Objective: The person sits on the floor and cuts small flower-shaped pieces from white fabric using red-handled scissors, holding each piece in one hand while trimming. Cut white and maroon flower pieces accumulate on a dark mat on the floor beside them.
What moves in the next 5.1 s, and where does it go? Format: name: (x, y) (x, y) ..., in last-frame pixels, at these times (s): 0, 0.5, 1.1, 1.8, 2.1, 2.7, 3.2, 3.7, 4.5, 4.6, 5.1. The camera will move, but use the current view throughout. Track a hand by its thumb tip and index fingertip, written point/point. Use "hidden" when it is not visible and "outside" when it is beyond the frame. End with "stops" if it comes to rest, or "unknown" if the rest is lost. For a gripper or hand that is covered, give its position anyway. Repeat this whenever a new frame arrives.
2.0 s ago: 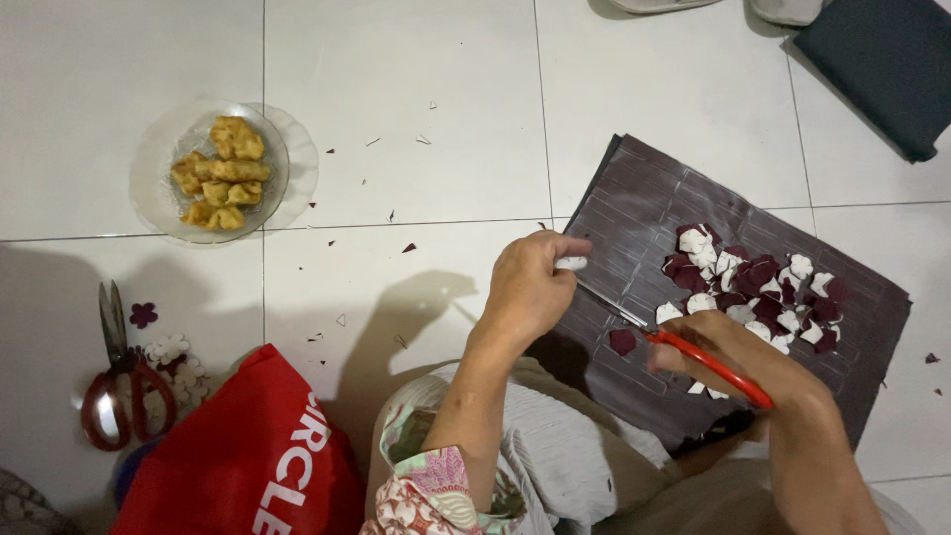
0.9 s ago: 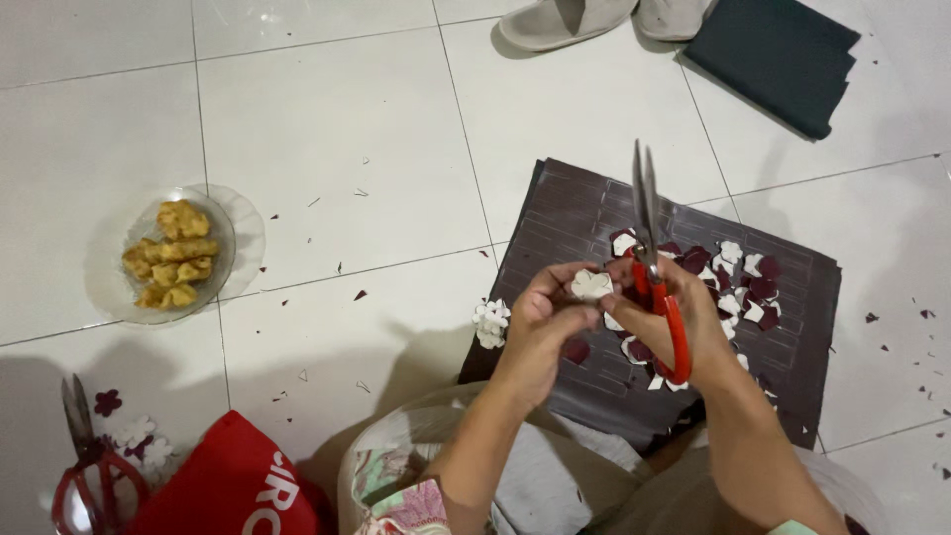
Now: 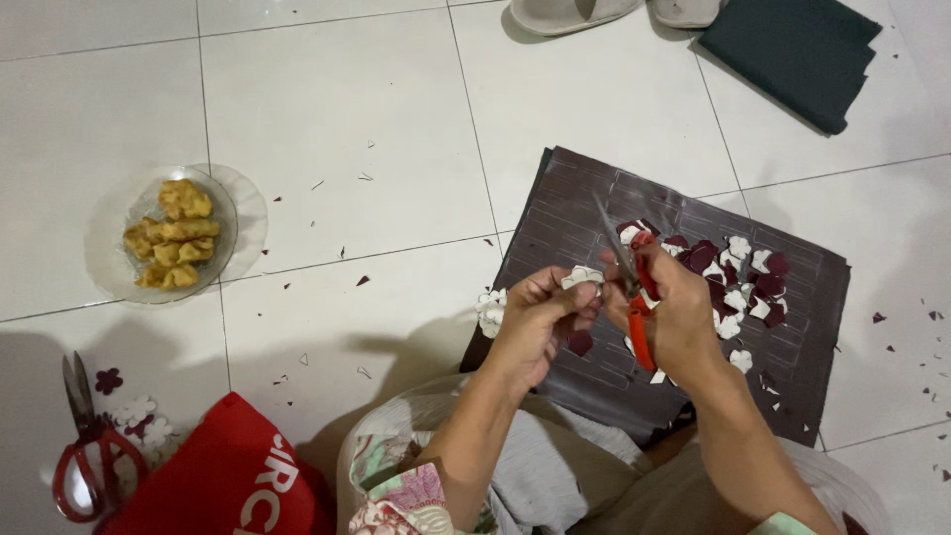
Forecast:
red-handled scissors: (635, 293) (683, 245) (657, 257) (636, 266) (608, 287) (602, 303) (601, 305) (599, 305) (592, 306) stops
white fabric flower piece: (582, 278) (565, 268) (578, 284) (559, 263) (543, 254) (546, 258) stops
left hand: (588, 285)/(587, 286) (569, 274)/(562, 257) (586, 286)/(588, 281) (564, 265)/(564, 252) (545, 252)/(540, 240) (549, 259)/(536, 243) (547, 260)/(536, 246) (554, 265)/(542, 249) (555, 261)/(540, 255) stops
right hand: (607, 291)/(619, 266) (623, 279)/(619, 266) (609, 292)/(608, 275) (603, 290)/(599, 282) (607, 299)/(572, 303) (620, 323)/(564, 320) (628, 326)/(566, 325) (632, 309)/(564, 335) stops

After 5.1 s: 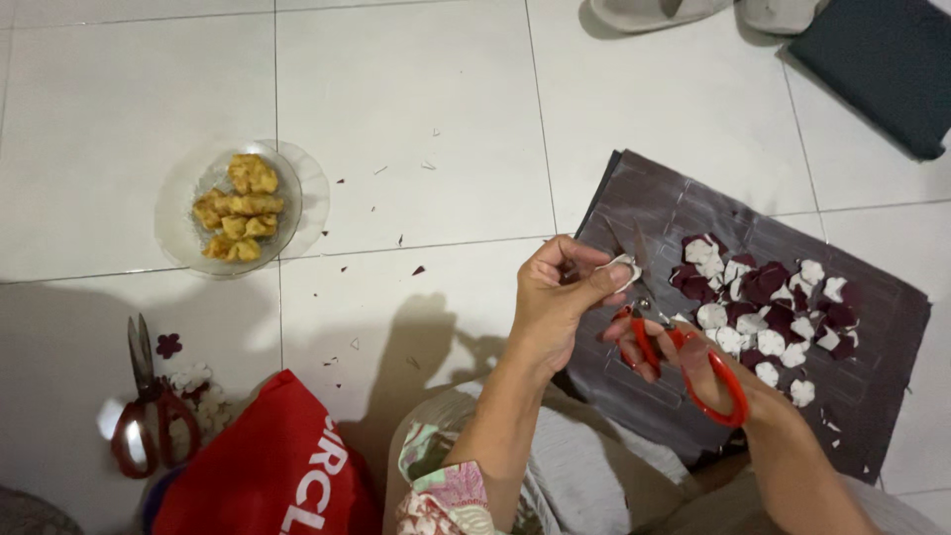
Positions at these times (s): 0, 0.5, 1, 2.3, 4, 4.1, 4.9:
red-handled scissors: (654, 317) (654, 316) (653, 316) (715, 280) (750, 263) (748, 264) (651, 309)
white fabric flower piece: (621, 269) (617, 265) (617, 264) (592, 246) (668, 276) (662, 278) (556, 224)
left hand: (621, 268)/(602, 264) (617, 263)/(599, 259) (614, 262)/(597, 259) (607, 255)/(603, 230) unknown
right hand: (716, 334)/(612, 345) (723, 336)/(622, 362) (715, 342)/(645, 366) (666, 305)/(659, 298) (696, 280)/(686, 302) (689, 281)/(681, 308) (637, 322)/(626, 329)

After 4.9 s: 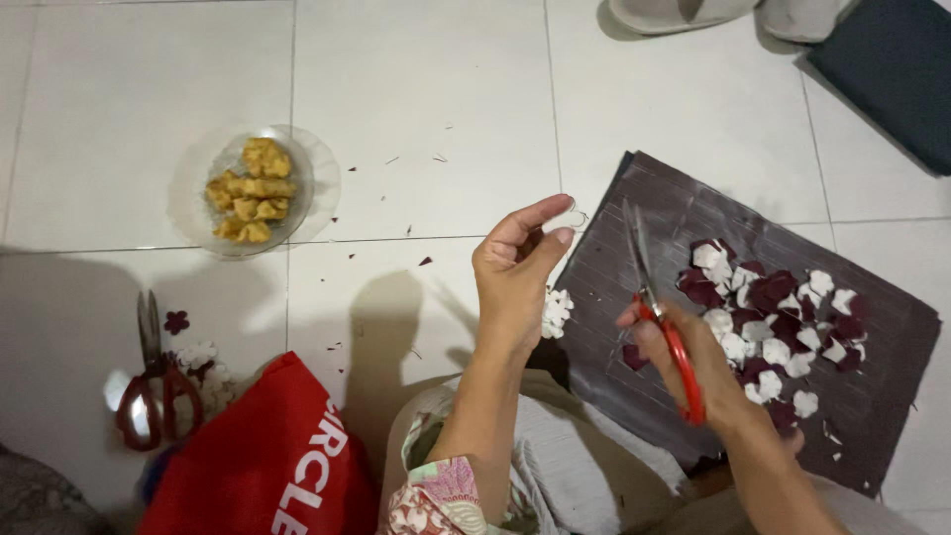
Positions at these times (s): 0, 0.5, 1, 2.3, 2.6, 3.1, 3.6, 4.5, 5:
red-handled scissors: (655, 311) (635, 325) (639, 317) (659, 318) (660, 317) (658, 316) (661, 318) (665, 321) (666, 324)
white fabric flower piece: (565, 220) (573, 220) (594, 228) (627, 249) (627, 249) (623, 250) (623, 251) (607, 243) (607, 244)
left hand: (573, 233)/(567, 202) (581, 236)/(570, 200) (604, 246)/(591, 209) (643, 271)/(622, 230) (641, 272)/(621, 229) (638, 272)/(618, 227) (636, 273)/(619, 228) (621, 265)/(602, 221) (622, 264)/(602, 220)
right hand: (641, 323)/(630, 330) (618, 346)/(620, 348) (622, 347)/(616, 330) (703, 369)/(622, 330) (665, 323)/(642, 351) (699, 351)/(653, 357) (700, 352)/(663, 362) (650, 348)/(644, 356) (646, 337)/(641, 359)

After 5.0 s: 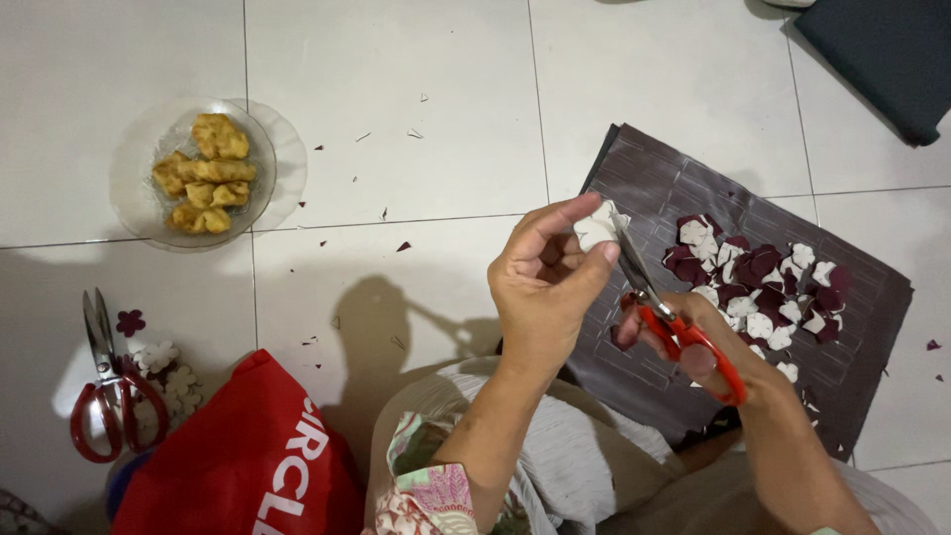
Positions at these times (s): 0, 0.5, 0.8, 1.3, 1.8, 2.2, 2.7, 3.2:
red-handled scissors: (654, 303) (668, 313) (672, 312) (682, 311) (689, 310) (688, 315) stops
white fabric flower piece: (599, 226) (597, 229) (587, 219) (581, 214) (576, 214) (581, 221) (588, 226) (589, 224)
left hand: (615, 246)/(593, 200) (609, 250)/(596, 199) (591, 240)/(571, 218) (584, 236)/(584, 200) (582, 238)/(583, 197) (580, 240)/(589, 202) (583, 248)/(597, 204) (585, 247)/(599, 200)
right hand: (633, 318)/(628, 339) (641, 327)/(645, 344) (653, 343)/(640, 331) (664, 304)/(659, 333) (715, 363)/(671, 328) (712, 364)/(666, 333) (695, 341)/(670, 337) (674, 327)/(670, 341)

